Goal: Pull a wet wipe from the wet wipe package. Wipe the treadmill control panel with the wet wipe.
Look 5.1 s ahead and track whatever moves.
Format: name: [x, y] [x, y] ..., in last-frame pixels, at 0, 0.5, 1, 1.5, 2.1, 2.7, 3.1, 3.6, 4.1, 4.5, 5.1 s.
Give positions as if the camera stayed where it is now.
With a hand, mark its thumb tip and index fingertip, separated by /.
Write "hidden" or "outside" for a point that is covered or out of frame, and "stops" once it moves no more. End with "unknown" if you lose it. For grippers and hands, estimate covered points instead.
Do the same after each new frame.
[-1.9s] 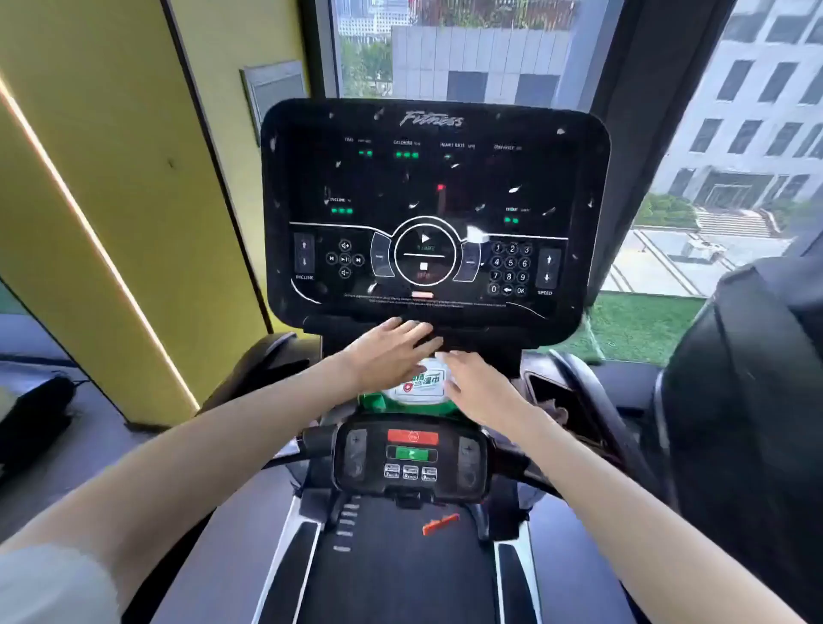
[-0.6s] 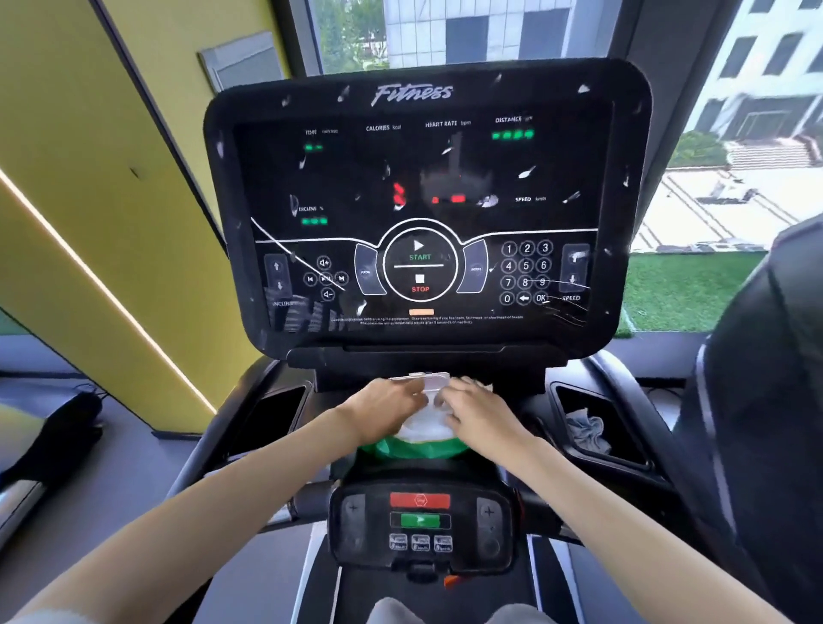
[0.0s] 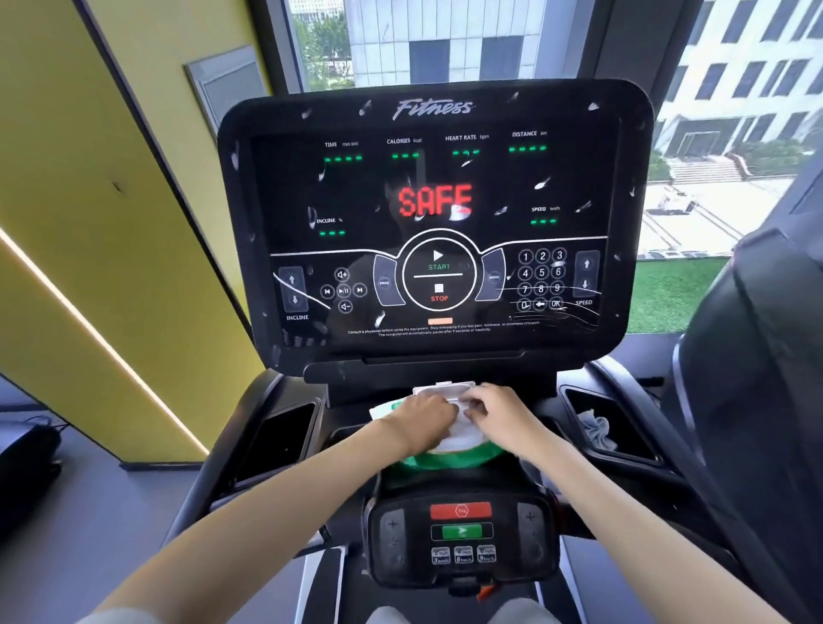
white wet wipe: hidden hidden hidden [459, 409] [438, 383] [395, 417] [407, 401] [414, 346] [400, 263] [391, 259] [393, 239]
left hand: [439, 420]/[437, 415] [442, 415]/[455, 409] [444, 410]/[461, 402] [436, 409]/[441, 410] [404, 344]/[413, 349] [430, 362]/[435, 369] [432, 360]/[440, 341] [415, 286]/[424, 290] [306, 175]/[355, 184] [364, 232]/[381, 229] [310, 240]/[351, 230]
right hand: [465, 410]/[457, 399] [470, 410]/[458, 412] [475, 410]/[461, 411] [472, 417]/[462, 421] [462, 419]/[476, 416] [472, 391]/[465, 385] [443, 443]/[452, 423] [422, 336]/[417, 340] [438, 235]/[414, 243] [425, 227]/[408, 222] [431, 214]/[408, 210]

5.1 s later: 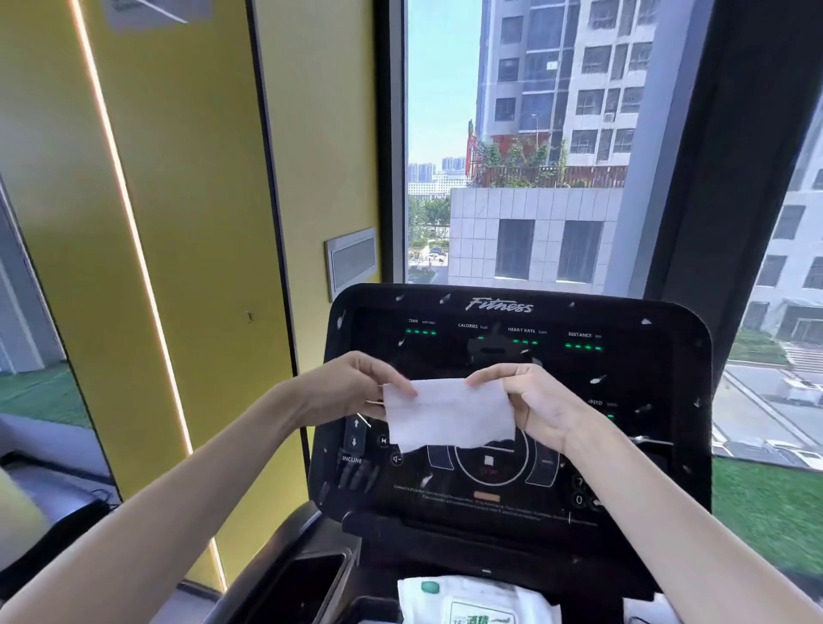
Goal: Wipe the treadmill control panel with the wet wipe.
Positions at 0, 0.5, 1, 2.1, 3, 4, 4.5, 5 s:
white wet wipe: [449, 412] [444, 391] [415, 408] [415, 429] [312, 312] [349, 313] [345, 333] [341, 325]
left hand: [379, 400]/[415, 398] [429, 373]/[423, 378] [391, 395]/[397, 393] [416, 425]/[418, 403] [311, 311]/[313, 323] [337, 310]/[347, 307] [334, 335]/[345, 330] [331, 328]/[340, 324]
right hand: [486, 394]/[466, 389] [502, 355]/[440, 382] [440, 400]/[426, 387] [428, 412]/[410, 412] [364, 359]/[360, 329] [386, 376]/[371, 334] stops

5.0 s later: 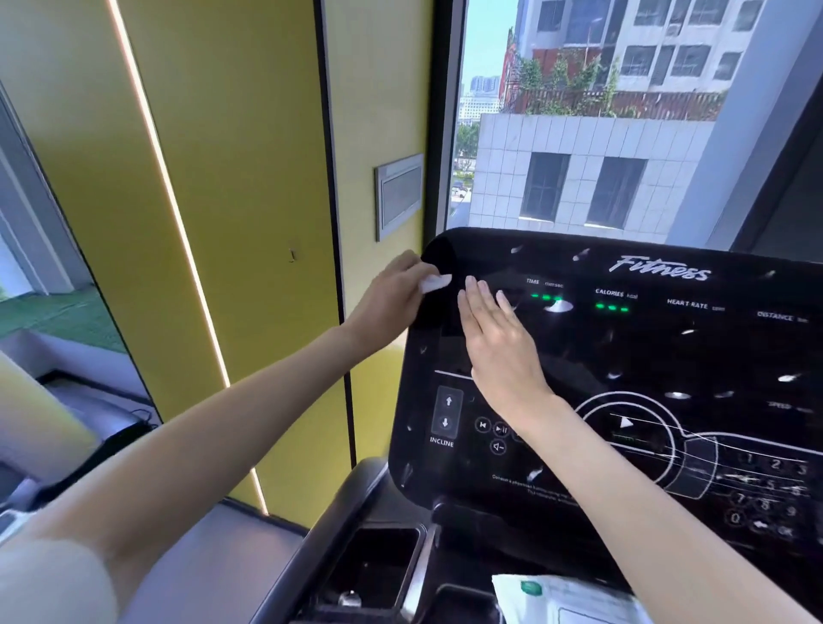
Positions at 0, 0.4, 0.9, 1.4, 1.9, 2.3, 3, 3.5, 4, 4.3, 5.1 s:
white wet wipe: [435, 282] [442, 328] [438, 331] [433, 356] [418, 331] [432, 387] [429, 380] [427, 409] [415, 393] [415, 406] [413, 445]
left hand: [423, 284]/[433, 280] [429, 323]/[442, 322] [432, 330]/[440, 329] [414, 355]/[434, 349] [406, 336]/[420, 332] [415, 381]/[435, 378] [420, 377]/[435, 374] [406, 406]/[428, 404] [404, 396]/[416, 395] [406, 407]/[418, 404] [392, 456]/[410, 441]
right hand: [490, 349]/[475, 294] [496, 359]/[475, 297] [482, 340]/[468, 286] [492, 395]/[471, 338] [490, 399]/[469, 340] [490, 392]/[471, 339] [503, 453]/[483, 397] [504, 457]/[483, 399] [502, 454]/[482, 398] [500, 454]/[484, 398] [481, 508]/[470, 451]

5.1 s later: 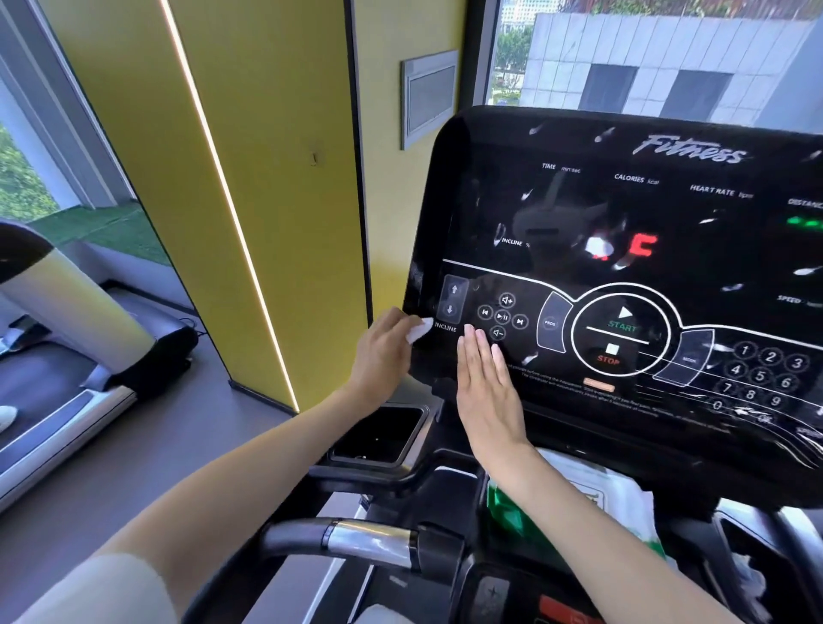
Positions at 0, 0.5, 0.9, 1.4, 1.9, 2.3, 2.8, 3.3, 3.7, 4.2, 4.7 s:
white wet wipe: [419, 329] [416, 352] [410, 343] [440, 374] [423, 372] [424, 254] [509, 118] [460, 93] [531, 95] [535, 73] [611, 89]
left hand: [399, 337]/[417, 325] [392, 359]/[412, 348] [393, 355]/[408, 341] [419, 376]/[437, 366] [400, 373]/[421, 365] [414, 262]/[423, 255] [497, 135]/[508, 120] [459, 105]/[464, 117] [516, 115]/[524, 116] [531, 91]/[530, 110] [602, 102]/[600, 106]
right hand: [476, 381]/[470, 331] [468, 377]/[469, 331] [469, 377]/[469, 331] [472, 379]/[470, 332] [483, 382]/[470, 333] [511, 330]/[489, 302] [588, 239]/[590, 161] [599, 233]/[592, 173] [593, 228]/[591, 172] [594, 233]/[589, 175] [678, 226]/[689, 132]

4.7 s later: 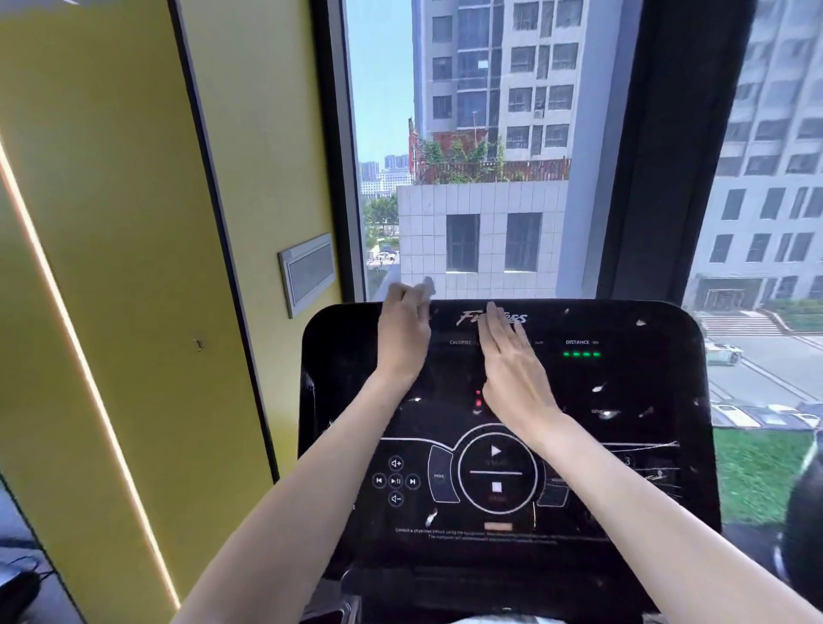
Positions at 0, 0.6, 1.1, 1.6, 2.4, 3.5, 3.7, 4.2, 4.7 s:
white wet wipe: [426, 287] [392, 283] [463, 287] [427, 281] [521, 295] [573, 297] [535, 289] [587, 302] [525, 279]
left hand: [421, 296]/[422, 297] [395, 294]/[397, 298] [463, 304]/[462, 300] [433, 283]/[434, 290] [519, 301]/[517, 294] [567, 304]/[568, 289] [536, 302]/[530, 287] [579, 307]/[581, 295] [538, 293]/[531, 291]
right hand: [504, 374]/[485, 309] [508, 378]/[486, 320] [506, 367]/[486, 316] [511, 381]/[484, 323] [587, 385]/[556, 324] [621, 386]/[603, 320] [623, 384]/[600, 319] [627, 387]/[599, 328] [633, 377]/[608, 313]

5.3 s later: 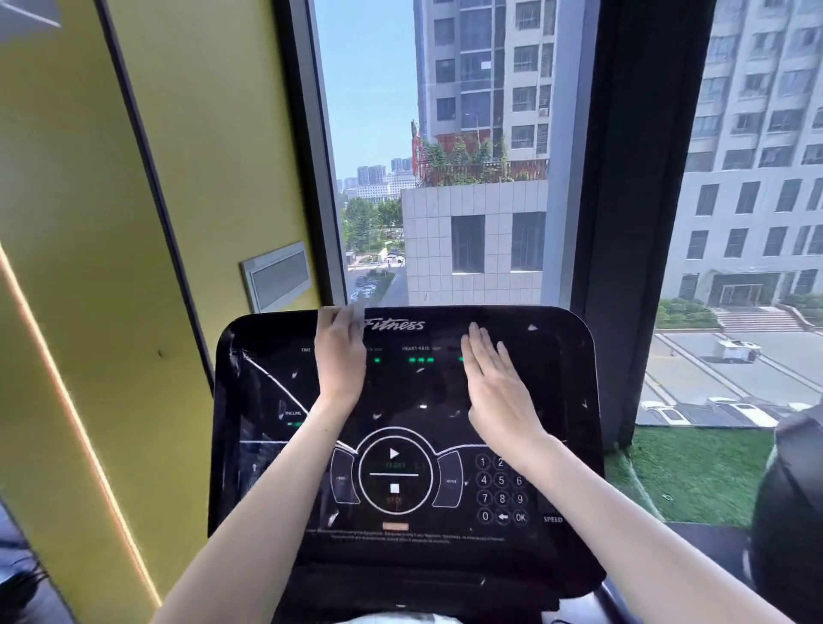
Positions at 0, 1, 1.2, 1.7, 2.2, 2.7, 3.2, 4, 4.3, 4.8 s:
white wet wipe: [356, 310] [476, 300] [509, 299] [494, 289] [552, 307] [538, 286] [609, 350] [572, 301] [576, 306] [625, 418]
left hand: [355, 316]/[358, 316] [473, 307]/[475, 309] [506, 299]/[506, 312] [492, 294]/[495, 290] [547, 315]/[554, 301] [537, 287]/[532, 300] [587, 351]/[592, 353] [561, 314]/[567, 314] [561, 319]/[564, 321] [597, 413]/[608, 417]
right hand: [484, 392]/[469, 327] [525, 399]/[504, 333] [576, 397]/[561, 330] [582, 403]/[564, 334] [579, 409]/[561, 340] [615, 422]/[586, 353] [606, 422]/[590, 360] [609, 437]/[588, 369] [625, 449]/[604, 386] [624, 510]/[603, 439]

